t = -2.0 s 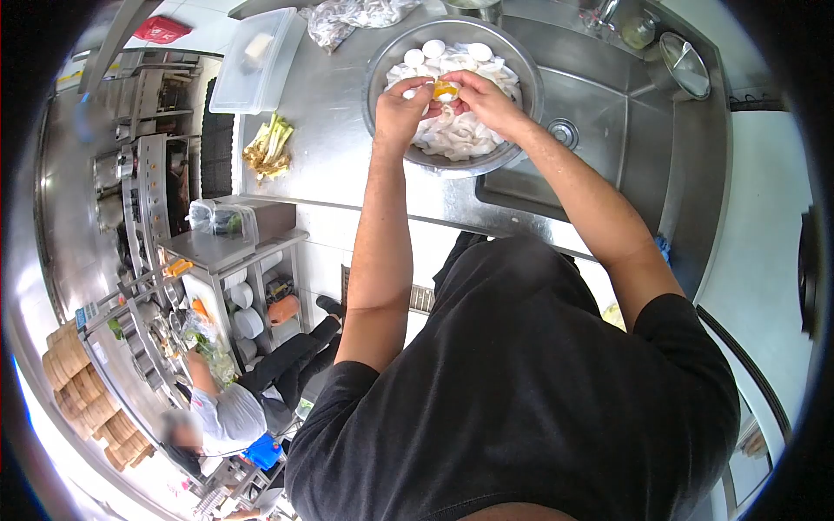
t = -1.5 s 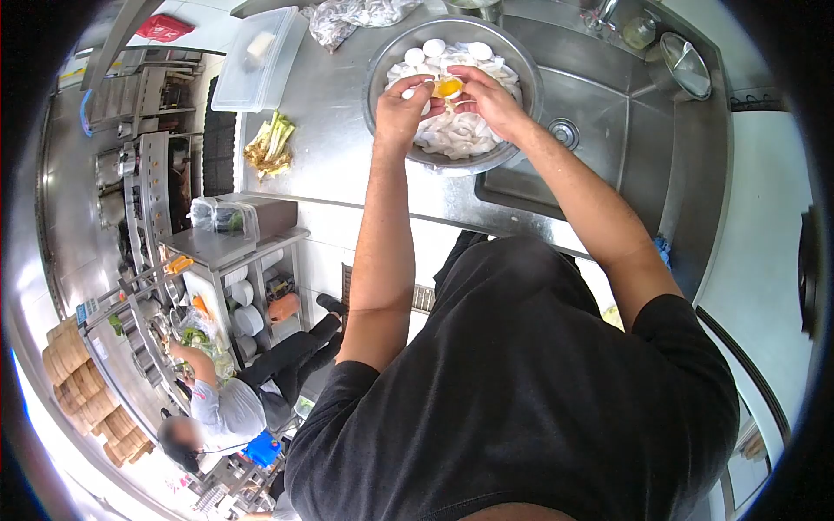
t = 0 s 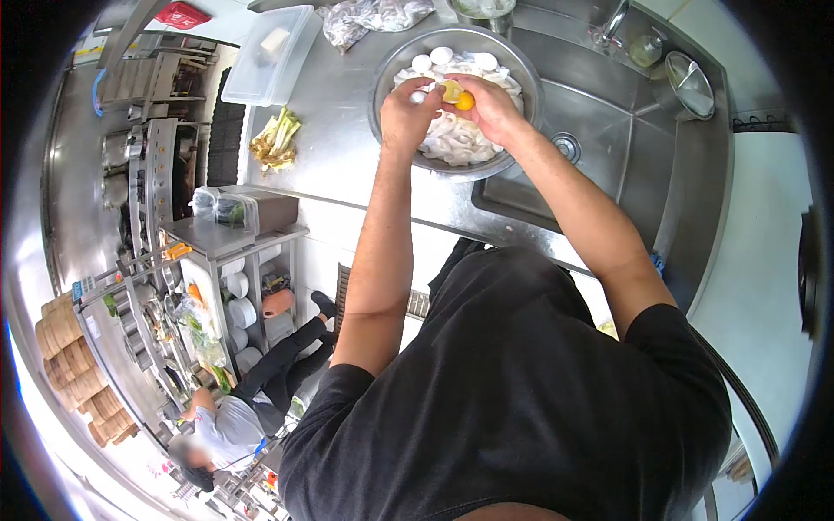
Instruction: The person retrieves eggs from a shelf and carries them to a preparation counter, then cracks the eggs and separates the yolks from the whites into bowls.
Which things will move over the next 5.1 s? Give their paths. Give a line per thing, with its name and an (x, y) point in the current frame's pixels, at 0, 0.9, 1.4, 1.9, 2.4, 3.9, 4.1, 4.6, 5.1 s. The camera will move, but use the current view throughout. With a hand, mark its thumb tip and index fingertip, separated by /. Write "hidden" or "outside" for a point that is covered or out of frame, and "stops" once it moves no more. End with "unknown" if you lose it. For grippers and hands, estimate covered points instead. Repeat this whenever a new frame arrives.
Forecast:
cracked white eggshell: (442, 89) (429, 77) (434, 58) (428, 49) (441, 5) outside stops
deep yellow egg yolk: (464, 100) (460, 95) (453, 79) (458, 83) (448, 81) (435, 79) (432, 89) (450, 96) (455, 70)
white egg: (417, 96) (421, 87) (417, 71) (413, 67) (403, 8) hidden hidden (371, 85) (346, 100)
left hand: (441, 91)/(431, 85) (435, 82)/(425, 69) (427, 62)/(422, 43) (422, 54)/(420, 33) (417, 3)/outside (423, 83)/(428, 73) (420, 89)/(424, 83) (382, 88)/(382, 82) (360, 101)/(358, 96)
right hand: (461, 77)/(446, 79) (462, 73)/(448, 76) (457, 51)/(448, 58) (456, 56)/(441, 64) (457, 61)/(444, 64) (453, 63)/(438, 60) (449, 71)/(433, 69) (466, 76)/(453, 77) (472, 54)/(462, 55)

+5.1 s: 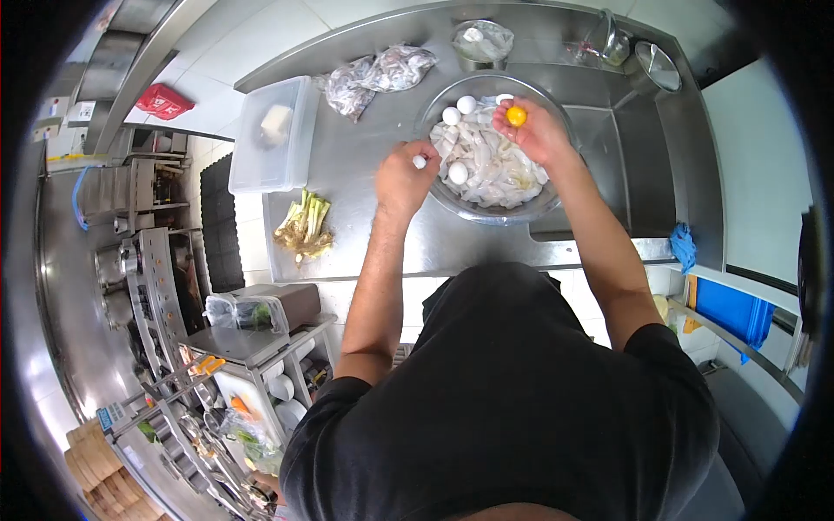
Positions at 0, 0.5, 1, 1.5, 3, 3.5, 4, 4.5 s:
deep yellow egg yolk: (516, 116) (496, 126) (493, 90) (507, 117) (476, 48) stops
white egg: (418, 162) (404, 169) (384, 201) (383, 203) (475, 38) (489, 59) (454, 143) (432, 174)
left hand: (435, 160)/(431, 155) (419, 168)/(415, 164) (396, 198)/(392, 194) (395, 200)/(392, 196) (485, 41)/(475, 34) (490, 51)/(486, 53) (467, 139)/(459, 134) (432, 211)/(428, 207)
right hand: (517, 98)/(508, 100) (492, 140)/(491, 139) (479, 104)/(479, 101) (480, 108)/(482, 108) (564, 59)/(563, 48) (572, 87)/(574, 80) (594, 68)/(596, 60) (591, 138)/(592, 136)

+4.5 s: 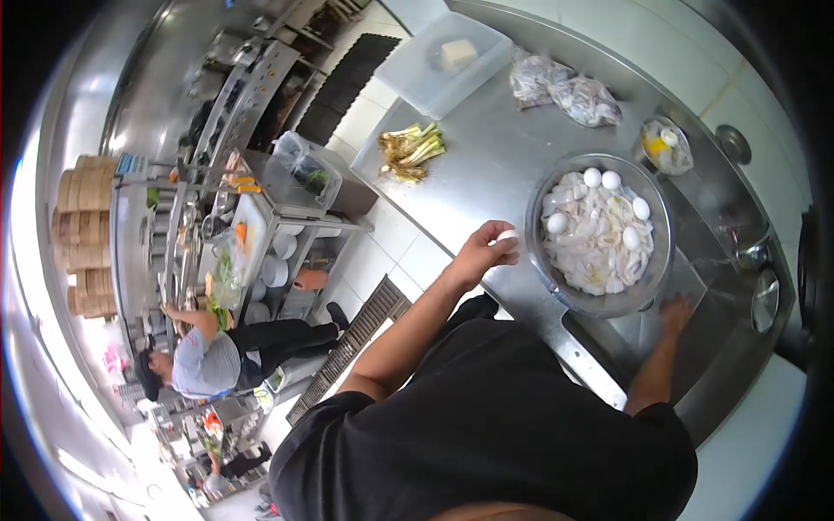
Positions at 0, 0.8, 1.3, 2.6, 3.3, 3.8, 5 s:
white egg: (539, 211) (480, 222) (439, 212) (345, 194) (350, 208) (367, 232) (517, 246)
white egg: (556, 223) (556, 223) (554, 233) (347, 181) (355, 193) (374, 214) (529, 261)
small steel bowl: hidden hidden hidden (197, 231) (206, 232) (206, 221) (492, 179)
left hand: (513, 237)/(514, 230) (482, 234)/(486, 221) (440, 221)/(445, 209) (205, 233)/(203, 236) (200, 238)/(198, 241) (201, 230)/(205, 233) (503, 253)/(530, 234)
right hand: (672, 294)/(675, 293) (589, 246)/(596, 232) (545, 231)/(559, 225) (337, 178)/(347, 178) (345, 190)/(354, 192) (367, 220)/(374, 216) (510, 248)/(527, 244)

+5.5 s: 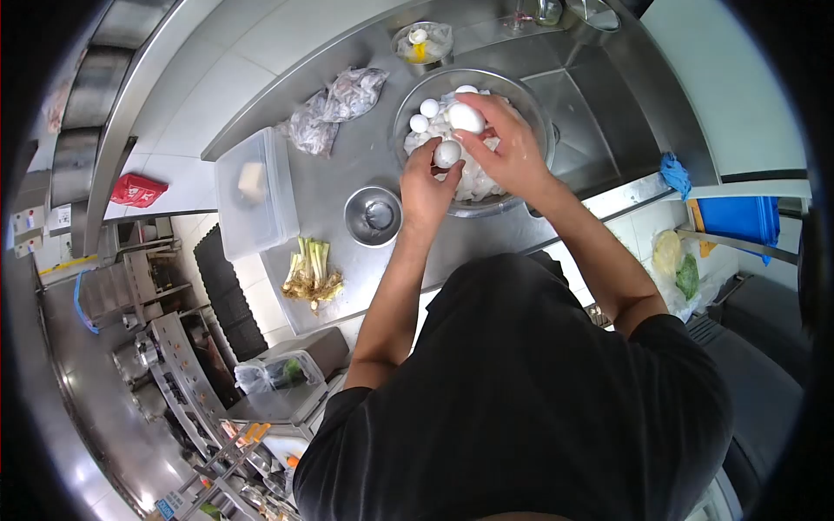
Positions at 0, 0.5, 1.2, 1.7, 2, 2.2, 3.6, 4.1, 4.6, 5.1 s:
white egg: (447, 154) (457, 141) (439, 153) (446, 156) (445, 155) (444, 152) (437, 143) (433, 136) (428, 128) (422, 119)
white egg: (465, 119) (477, 121) (461, 143) (464, 148) (460, 148) (459, 148) (444, 135) (436, 132) (431, 106) (432, 105)
yellow egg yolk: hidden hidden hidden hidden (468, 143) (469, 143) (476, 138) (469, 135) (474, 134) (478, 115)
left hand: (459, 165)/(441, 140) (476, 148)/(456, 123) (466, 151)/(455, 137) (467, 153)/(461, 144) (466, 151)/(457, 141) (466, 147)/(456, 140) (458, 141)/(446, 121) (449, 131)/(439, 115) (442, 120)/(447, 97) (424, 110)/(425, 87)
right hand: (465, 137)/(466, 101) (482, 113)/(478, 106) (469, 147)/(460, 134) (473, 153)/(465, 137) (472, 153)/(465, 134) (471, 148)/(461, 137) (469, 126)/(459, 124) (462, 123)/(451, 121) (468, 115)/(457, 120) (472, 100)/(460, 106)

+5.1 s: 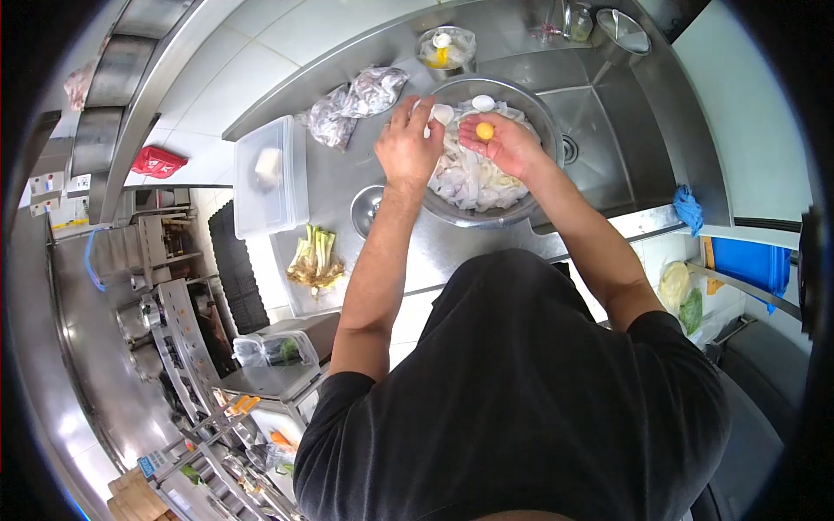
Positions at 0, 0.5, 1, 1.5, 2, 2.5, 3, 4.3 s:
white egg: (426, 130) (414, 123) (418, 52) (354, 142) (308, 225) (383, 221) (456, 163) (460, 154)
white egg: (442, 115) (429, 107) (432, 47) (455, 43) stops
white egg: (501, 126) (501, 126) (501, 126) (501, 126) (501, 126) (495, 124) (461, 120) (485, 151)
yellow egg yolk: (485, 130) (482, 125) (494, 149) (504, 150) (389, 202) (388, 209) stops
left hand: (429, 121)/(432, 99) (419, 113)/(418, 91) (429, 46)/(422, 32) (431, 46)/(417, 37) (316, 217)/(312, 212) (393, 220)/(388, 214) (468, 172)/(449, 154) (466, 166)/(458, 142)
right hand: (481, 114)/(470, 119) (478, 109)/(468, 115) (487, 128)/(481, 133) (498, 125)/(490, 130) (374, 192)/(374, 196) (495, 136)/(487, 118) (457, 138)/(452, 110) (468, 158)/(463, 145)

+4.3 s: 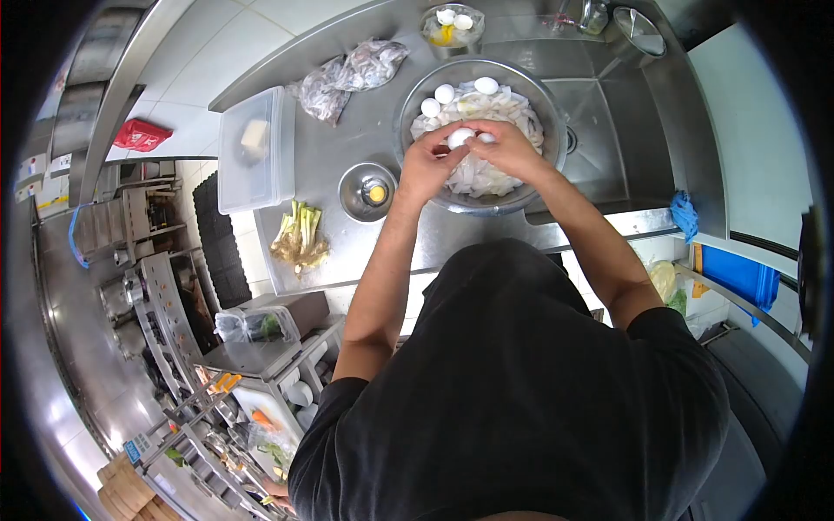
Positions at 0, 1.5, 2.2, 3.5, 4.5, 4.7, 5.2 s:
white egg: (460, 138) (453, 136) (449, 138) (459, 85) (439, 31) stops
white egg: (486, 137) (485, 151) (484, 154) (502, 80) (395, 124) (359, 165) (354, 197)
yellow egg yolk: hidden (465, 136) (464, 134) (454, 133) (454, 133) (454, 133) (444, 134)
left hand: (465, 152)/(459, 125) (460, 145)/(455, 126) (463, 148)/(453, 126) (462, 95)/(481, 62) (413, 129)/(399, 113) (370, 160)/(361, 152) (366, 191)/(361, 185)
right hand: (469, 143)/(463, 129) (476, 140)/(467, 129) (476, 138)/(469, 134) (480, 77)/(472, 69) (447, 92)/(450, 111) (460, 105)/(466, 123) (448, 109)/(449, 132)

